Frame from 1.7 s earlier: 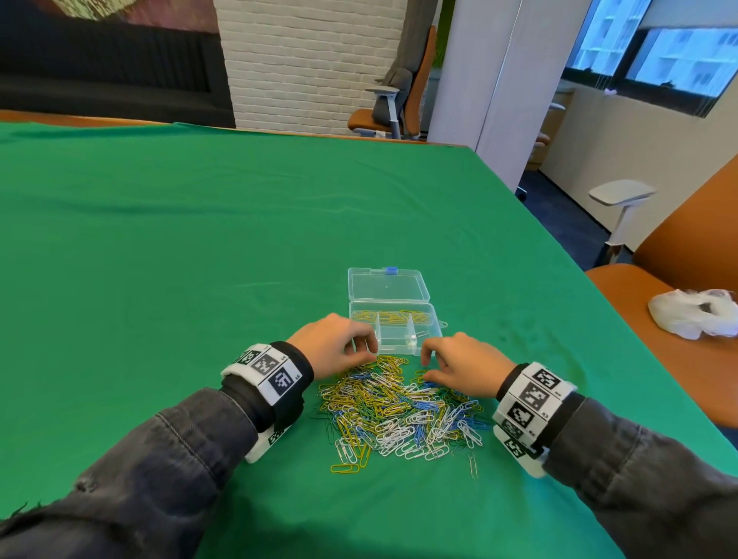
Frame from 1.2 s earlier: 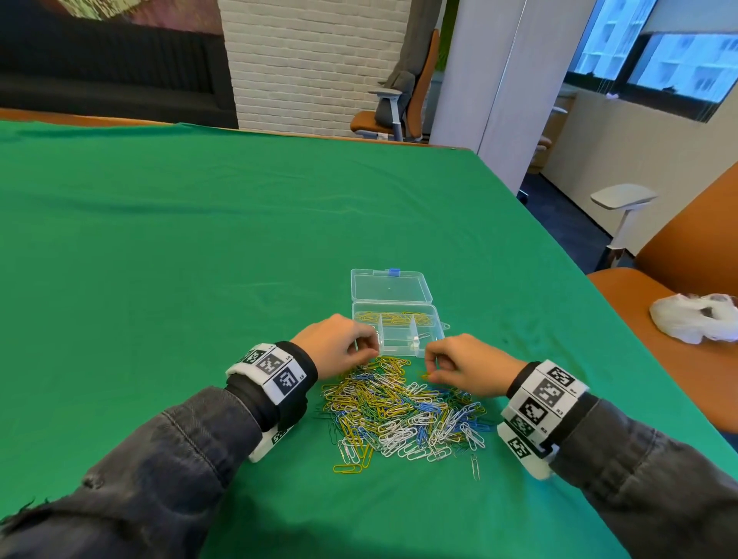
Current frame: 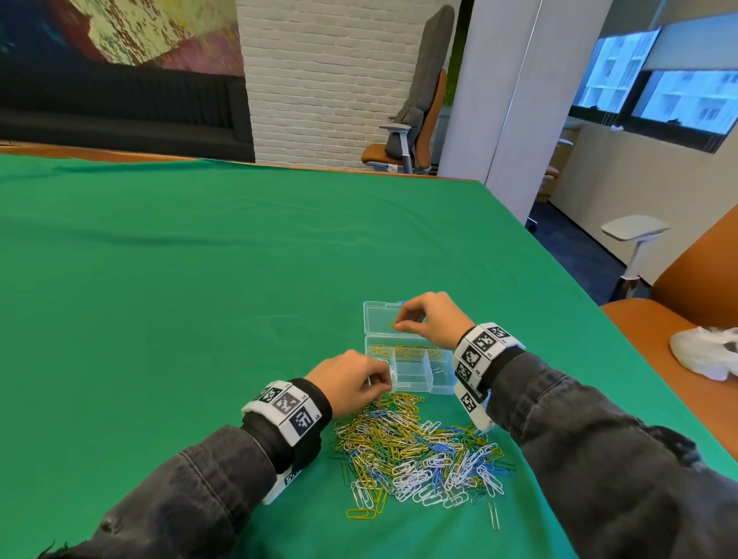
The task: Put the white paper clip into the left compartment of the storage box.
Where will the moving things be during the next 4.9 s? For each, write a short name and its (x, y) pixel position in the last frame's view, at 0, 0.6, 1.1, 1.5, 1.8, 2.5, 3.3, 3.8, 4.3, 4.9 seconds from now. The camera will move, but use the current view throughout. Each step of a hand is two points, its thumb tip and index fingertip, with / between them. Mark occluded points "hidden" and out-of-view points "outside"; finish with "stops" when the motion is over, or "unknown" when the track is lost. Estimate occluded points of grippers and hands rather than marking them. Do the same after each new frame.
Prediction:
white paper clip: hidden hidden hidden hidden (416, 415) (417, 403) (409, 396) (396, 379) stops
left hand: (388, 382)/(389, 387) (388, 384)/(388, 390) (389, 382)/(389, 382) (388, 379)/(388, 383) (392, 387)/(392, 389) (400, 400)/(395, 397) (399, 399)/(392, 405) (391, 375)/(387, 384) (391, 375)/(388, 380) (391, 371)/(385, 377)
right hand: (394, 327)/(397, 327) (388, 322)/(389, 322) (420, 391)/(424, 390) (391, 438)/(401, 401) (408, 430)/(416, 417) (423, 403)/(421, 405) (422, 397)/(420, 396) (427, 344)/(425, 346) (405, 363)/(408, 363) (419, 351)/(422, 359)

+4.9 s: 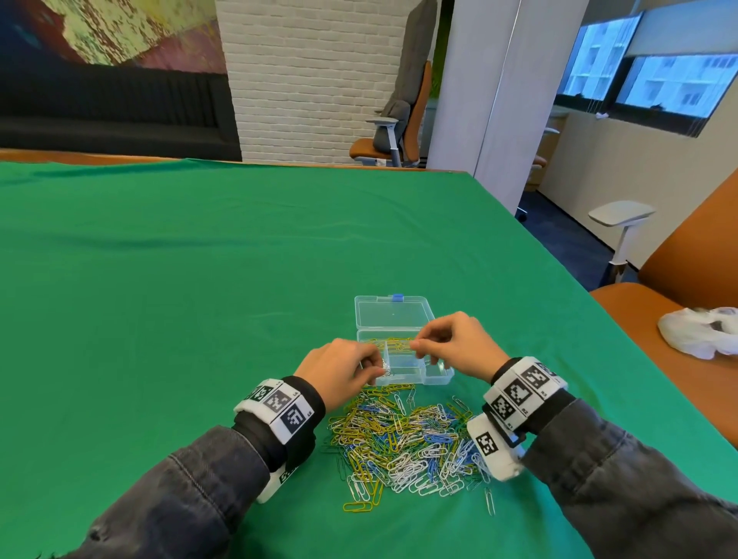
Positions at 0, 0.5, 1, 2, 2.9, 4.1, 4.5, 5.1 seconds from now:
white paper clip: (386, 370) (388, 365) (392, 369) (379, 349) hidden hidden hidden hidden
left hand: (384, 364)/(378, 370) (392, 369)/(387, 366) (391, 372)/(385, 357) (376, 347)/(379, 350) (377, 351)/(381, 354) (408, 421)/(398, 399) (410, 428)/(406, 411) (391, 382)/(392, 376)
right hand: (411, 343)/(414, 351) (408, 355)/(405, 353) (400, 375)/(398, 369) (401, 433)/(405, 426) (441, 350)/(440, 346) (464, 362)/(463, 365) (456, 369)/(456, 372) (454, 369)/(453, 372)

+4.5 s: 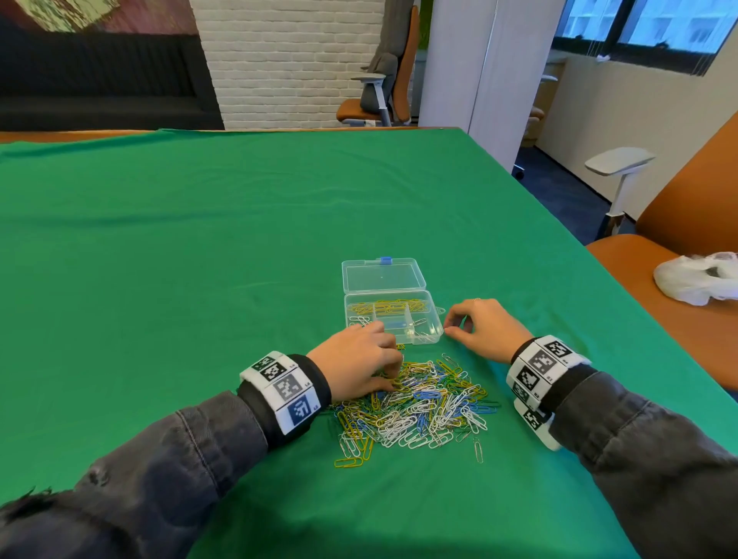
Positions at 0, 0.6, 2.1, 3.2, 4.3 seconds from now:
yellow paper clip: hidden (380, 341) (365, 345) (362, 351) (368, 299)
left hand: (400, 386)/(395, 371) (379, 343)/(379, 337) (366, 338)/(360, 331) (366, 346)/(360, 336) (368, 303)/(367, 294)
right hand: (445, 327)/(445, 330) (444, 327)/(443, 330) (443, 329)/(443, 331) (429, 332)/(439, 326) (435, 329)/(438, 329)

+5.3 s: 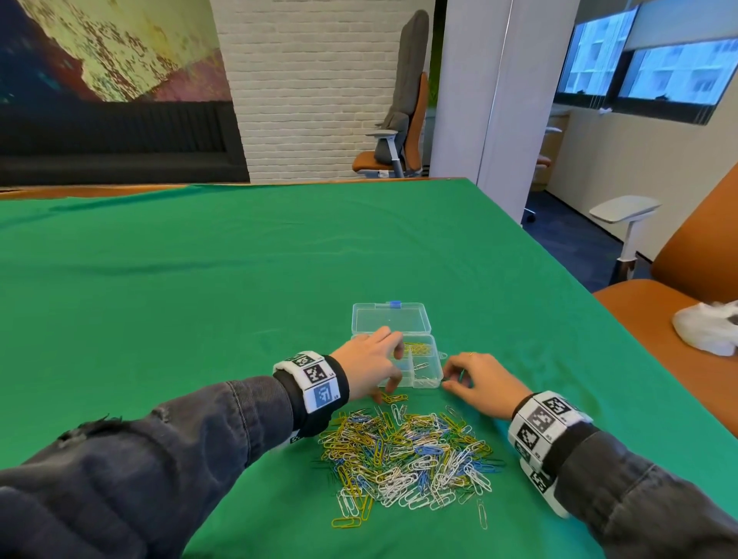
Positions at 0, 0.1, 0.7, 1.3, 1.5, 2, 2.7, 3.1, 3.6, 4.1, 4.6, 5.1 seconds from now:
yellow paper clip: (393, 399) (393, 399) (397, 397) (402, 401) (401, 403) (392, 352) hidden hidden hidden hidden hidden hidden
left hand: (387, 404)/(392, 389) (389, 401)/(389, 391) (398, 380)/(395, 381) (404, 394)/(394, 387) (406, 393)/(400, 389) (391, 352)/(391, 351) (381, 333)/(378, 330) (365, 347)/(365, 348) (363, 353)/(365, 356) (359, 358)/(362, 350) (352, 436)/(340, 419) (356, 419)/(347, 413)
right hand: (442, 381)/(443, 381) (443, 381)/(442, 381) (443, 380)/(442, 381) (443, 381)/(442, 381) (445, 382)/(443, 381) (444, 380)/(441, 380) (446, 378)/(443, 380) (448, 371)/(448, 376) (463, 368)/(460, 377) (452, 363)/(462, 376) (448, 367)/(461, 384) (447, 369)/(459, 384)

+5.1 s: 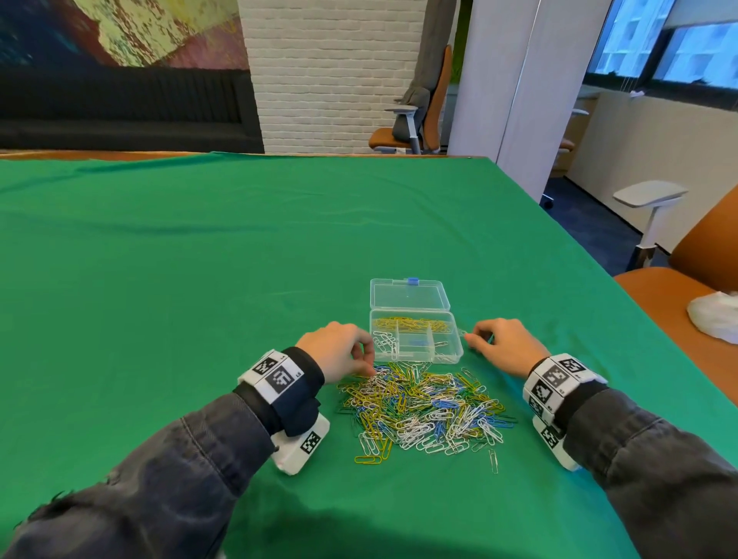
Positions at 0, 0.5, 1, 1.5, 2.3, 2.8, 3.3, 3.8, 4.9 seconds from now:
left hand: (378, 372)/(371, 365) (364, 401)/(361, 389) (377, 359)/(376, 347) (410, 302)/(407, 294) (407, 377)/(410, 371) (412, 377)/(404, 373) (419, 382)/(412, 370) (414, 370)/(414, 369) (407, 398)/(411, 390)

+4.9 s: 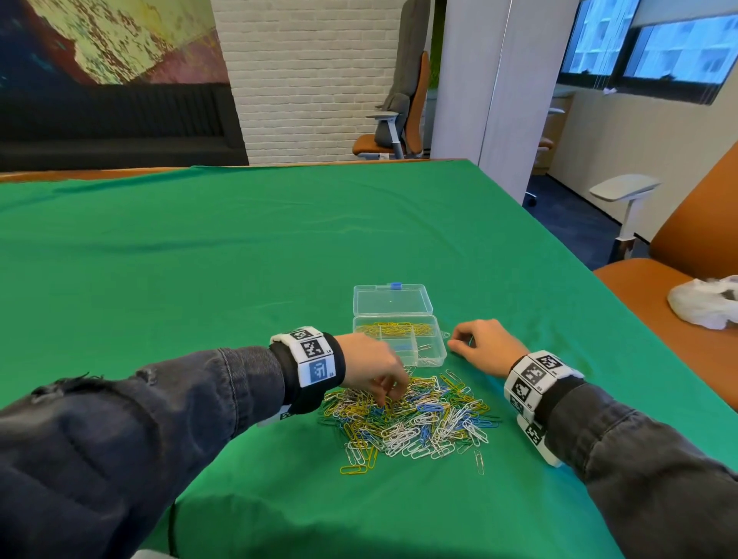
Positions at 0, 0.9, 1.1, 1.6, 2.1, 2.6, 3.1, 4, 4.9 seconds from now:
yellow paper clip: (390, 401) (394, 312) (404, 313) hidden hidden hidden hidden hidden hidden
left hand: (392, 404)/(396, 396) (393, 311)/(391, 306) (403, 311)/(399, 309) (416, 308)/(413, 304) (368, 355)/(366, 348) (361, 370)/(354, 365) (361, 376)/(355, 364) (359, 385)/(350, 373) (365, 388)/(362, 377)
right hand: (449, 340)/(452, 348) (448, 340)/(452, 347) (448, 340)/(451, 346) (449, 339)/(451, 345) (448, 341)/(452, 348) (431, 354)/(450, 355) (435, 352)/(450, 353) (441, 346)/(456, 352) (442, 345)/(456, 355)

